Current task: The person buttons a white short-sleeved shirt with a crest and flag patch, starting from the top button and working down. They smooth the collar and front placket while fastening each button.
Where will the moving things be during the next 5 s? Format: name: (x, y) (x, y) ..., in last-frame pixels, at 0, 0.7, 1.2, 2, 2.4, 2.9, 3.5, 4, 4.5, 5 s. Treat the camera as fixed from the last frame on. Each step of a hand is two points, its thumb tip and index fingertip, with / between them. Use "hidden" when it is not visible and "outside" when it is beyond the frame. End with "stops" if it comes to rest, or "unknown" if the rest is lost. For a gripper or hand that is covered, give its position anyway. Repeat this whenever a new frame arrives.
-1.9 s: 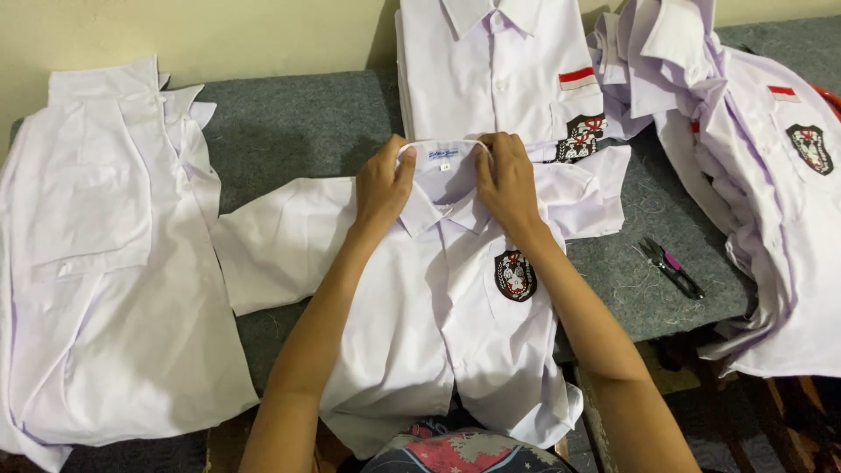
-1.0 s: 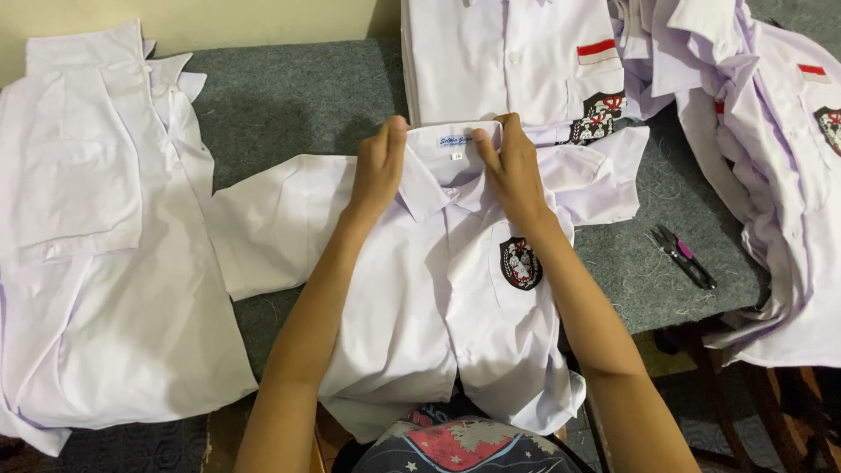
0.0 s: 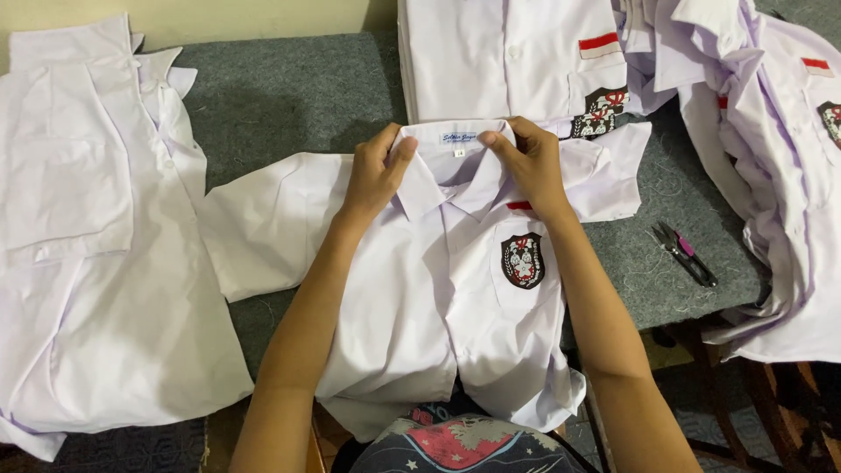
left hand: (412, 140)/(408, 155) (403, 129)/(408, 137) (403, 123)/(396, 122) (393, 129)/(400, 125) (393, 123)/(392, 154) (372, 108)/(382, 110) (372, 91)/(382, 105) (513, 119)/(508, 97) (516, 88)/(493, 101) (441, 67)/(442, 49)
right hand: (486, 132)/(493, 141) (502, 122)/(487, 130) (491, 119)/(498, 126) (490, 126)/(490, 135) (493, 127)/(492, 138) (579, 156)/(607, 147) (641, 153)/(655, 124) (669, 189)/(701, 152) (743, 172)/(729, 180) (699, 160)/(726, 145)

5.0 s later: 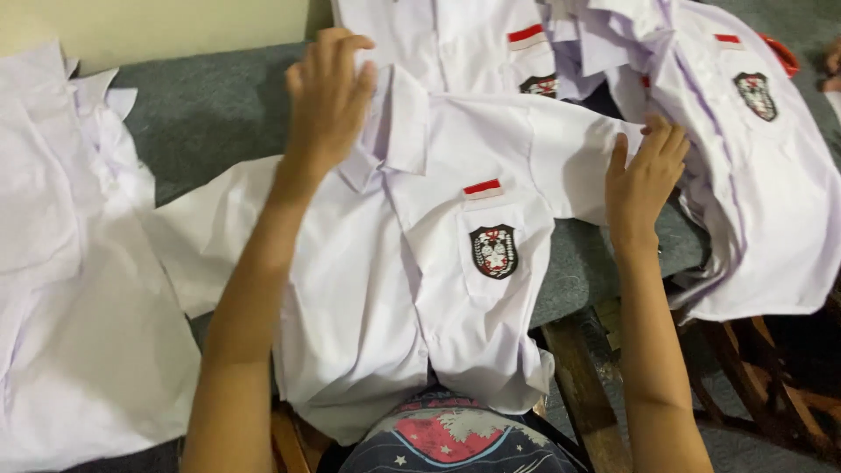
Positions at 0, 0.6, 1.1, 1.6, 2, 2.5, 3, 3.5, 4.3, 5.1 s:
white short-sleeved shirt with crest and flag patch: (415, 263) (395, 268) (398, 265) (407, 266) (410, 270) (408, 256) (402, 245) stops
left hand: (370, 67)/(371, 50) (183, 216)/(168, 224) (149, 256)/(130, 239) (278, 231)/(270, 199) (286, 176)/(265, 148) (231, 85)/(233, 113) (288, 116)/(284, 99) (403, 202)/(425, 173) (402, 202)/(421, 174) (397, 198)/(418, 175)
right hand: (625, 136)/(645, 120) (307, 225)/(291, 193) (328, 208)/(313, 194) (460, 220)/(444, 212) (493, 140)/(509, 109) (534, 47)/(548, 65) (493, 69)/(498, 59) (420, 293)/(408, 261) (609, 203)/(603, 197) (423, 369)/(402, 316)

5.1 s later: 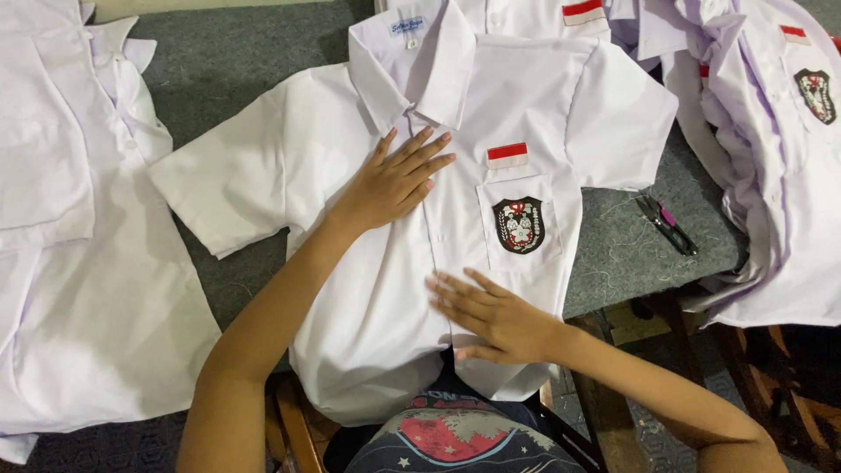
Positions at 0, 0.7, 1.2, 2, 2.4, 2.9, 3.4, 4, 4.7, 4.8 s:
left hand: (429, 179)/(453, 156) (452, 82)/(421, 82) (442, 59)/(414, 53) (408, 172)/(414, 160) (423, 174)/(417, 169) (421, 173)/(414, 173) (425, 174)/(415, 172) (421, 167)/(420, 161) stops
right hand: (449, 360)/(429, 303) (439, 253)/(453, 264) (415, 253)/(460, 248) (436, 182)/(443, 173) (436, 186)/(443, 179) (437, 188)/(444, 181) (432, 188)/(440, 183) (436, 177)/(439, 174) (429, 170)/(432, 167) (429, 170)/(432, 166)

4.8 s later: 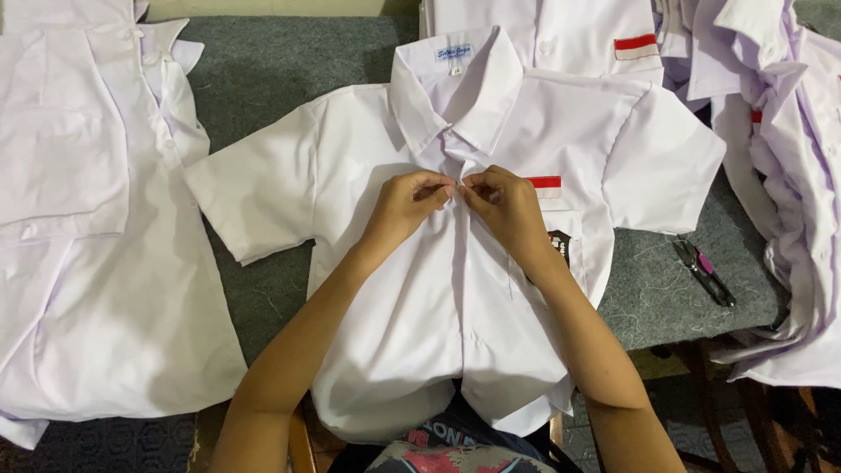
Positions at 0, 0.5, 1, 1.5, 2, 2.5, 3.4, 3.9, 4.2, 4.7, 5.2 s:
left hand: (452, 189)/(452, 183) (454, 188)/(454, 182) (451, 180)/(457, 177) (451, 190)/(451, 178) (467, 176)/(456, 193) (457, 186)/(447, 201) (453, 186)/(446, 202) (454, 185)/(448, 200) (459, 185)/(452, 196) stops

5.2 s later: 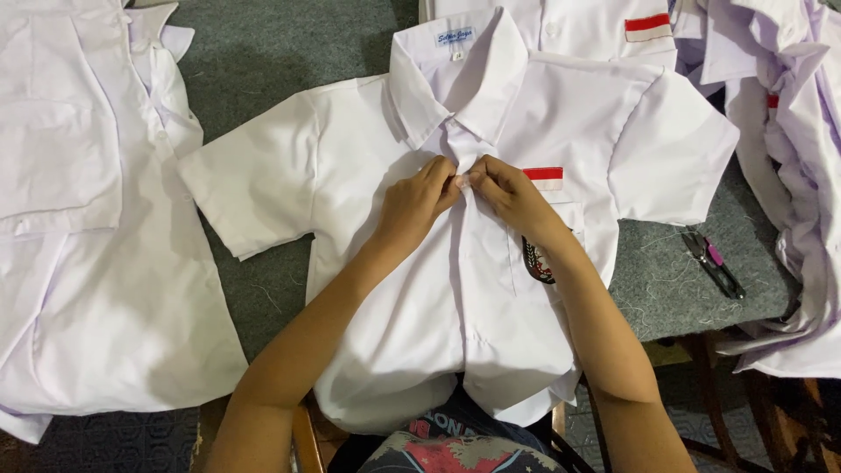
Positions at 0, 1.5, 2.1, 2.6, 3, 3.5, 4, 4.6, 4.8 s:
white short-sleeved shirt with crest and flag patch: (461, 238) (471, 182) (463, 180) (465, 186) stops
left hand: (460, 179)/(449, 183) outside (483, 21)/(456, 16) outside/(472, 9) (448, 161)/(441, 169) (462, 188)/(452, 183) stops
right hand: (473, 179)/(472, 193) outside (440, 152)/(487, 154) (473, 167)/(478, 170) (472, 192)/(485, 191) (471, 196)/(485, 196) (477, 203)/(480, 198) (474, 201)/(480, 200) (471, 196)/(473, 196)

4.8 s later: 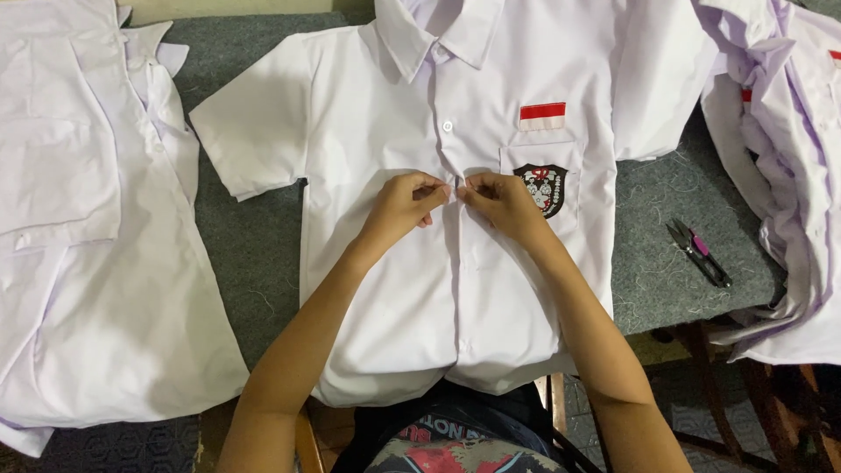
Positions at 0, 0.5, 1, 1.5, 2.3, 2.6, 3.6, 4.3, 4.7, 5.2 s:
left hand: (448, 191)/(443, 188) (449, 194)/(443, 193) (448, 193)/(445, 195) (446, 189)/(447, 191) (449, 184)/(448, 181) (455, 185)/(464, 172) (462, 183)/(456, 177) stops
right hand: (461, 196)/(463, 196) (456, 195)/(462, 193) (452, 197)/(461, 194) (450, 198)/(464, 193) (460, 196)/(470, 193) (460, 198)/(469, 189) (468, 191)/(481, 181) (464, 192)/(476, 199) (461, 193)/(475, 196) (476, 189)/(476, 190)

